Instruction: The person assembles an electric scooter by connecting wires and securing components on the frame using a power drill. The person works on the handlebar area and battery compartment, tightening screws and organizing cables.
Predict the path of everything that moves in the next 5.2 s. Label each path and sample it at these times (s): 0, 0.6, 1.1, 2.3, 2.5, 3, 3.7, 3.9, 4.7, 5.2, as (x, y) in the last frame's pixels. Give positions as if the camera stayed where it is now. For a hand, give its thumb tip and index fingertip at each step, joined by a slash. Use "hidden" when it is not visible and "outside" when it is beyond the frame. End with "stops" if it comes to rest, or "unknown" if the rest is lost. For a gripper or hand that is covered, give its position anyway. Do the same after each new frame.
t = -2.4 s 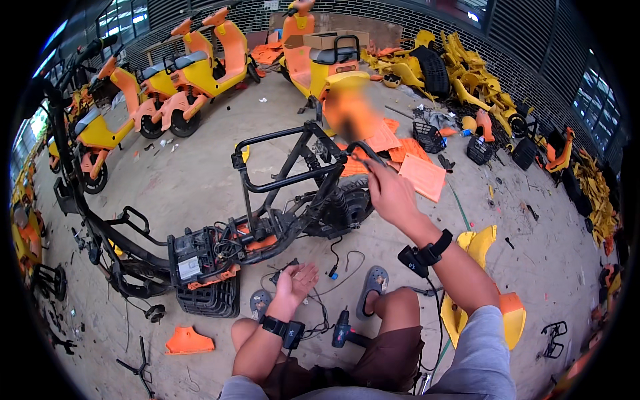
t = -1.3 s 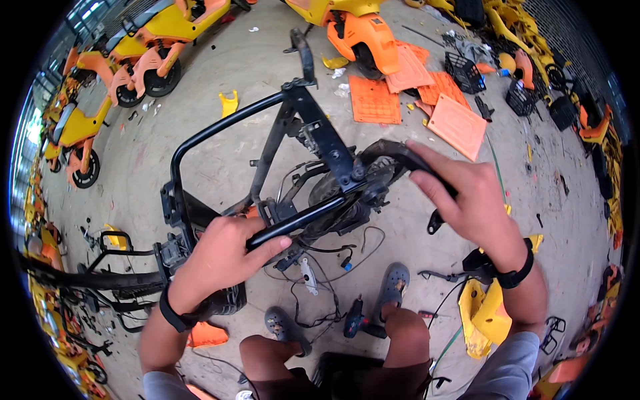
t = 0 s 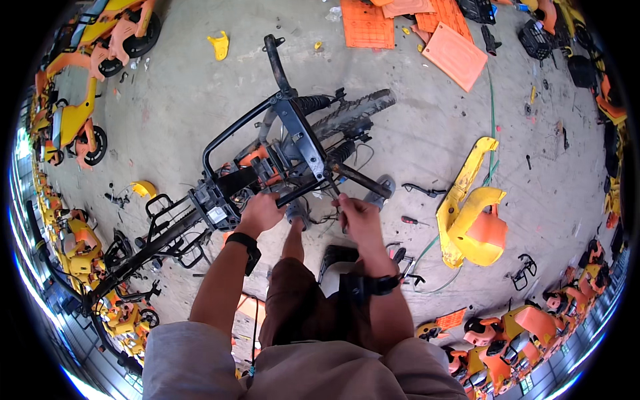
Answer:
metal wrench: (336, 194) (346, 213) (301, 208) (335, 195) (351, 187) (328, 197) (329, 204) (326, 202) (298, 206) (341, 197)
right hand: (342, 196)/(334, 206) (346, 215)/(338, 216) (315, 194)/(306, 197) (336, 201)/(329, 207) (359, 194)/(355, 202) (322, 205)/(315, 208) (327, 207)/(318, 211) (321, 208)/(313, 209) (311, 198)/(300, 196) (341, 202)/(334, 201)

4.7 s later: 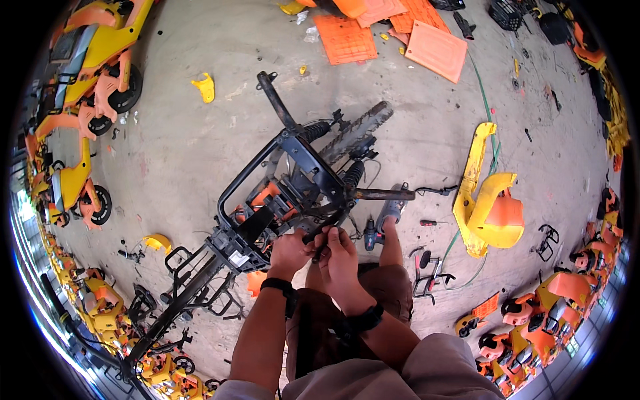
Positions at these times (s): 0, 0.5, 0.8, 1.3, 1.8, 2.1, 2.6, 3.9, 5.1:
metal wrench: (324, 240) (364, 221) (371, 208) (322, 239) (362, 220) (373, 206) (334, 227) (329, 232) (340, 229)
right hand: (334, 229)/(323, 230) (364, 226)/(357, 226) (378, 215)/(373, 218) (332, 227)/(326, 228) (362, 229)/(356, 235) (383, 211)/(380, 218) (334, 229)/(330, 230) (331, 230)/(326, 227) (341, 233)/(335, 237)

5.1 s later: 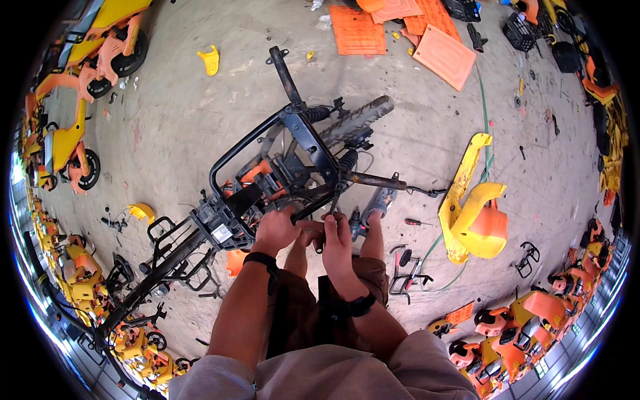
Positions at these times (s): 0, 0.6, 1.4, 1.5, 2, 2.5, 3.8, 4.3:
metal wrench: (331, 212) (353, 204) (329, 205) (318, 208) (362, 196) (337, 218) (360, 213) (407, 171)
right hand: (332, 216)/(326, 219) (357, 213)/(352, 217) (324, 210)/(321, 211) (318, 207)/(315, 208) (372, 207)/(371, 208) (336, 232)/(331, 229) (365, 227)/(361, 223) (384, 181)/(395, 164)

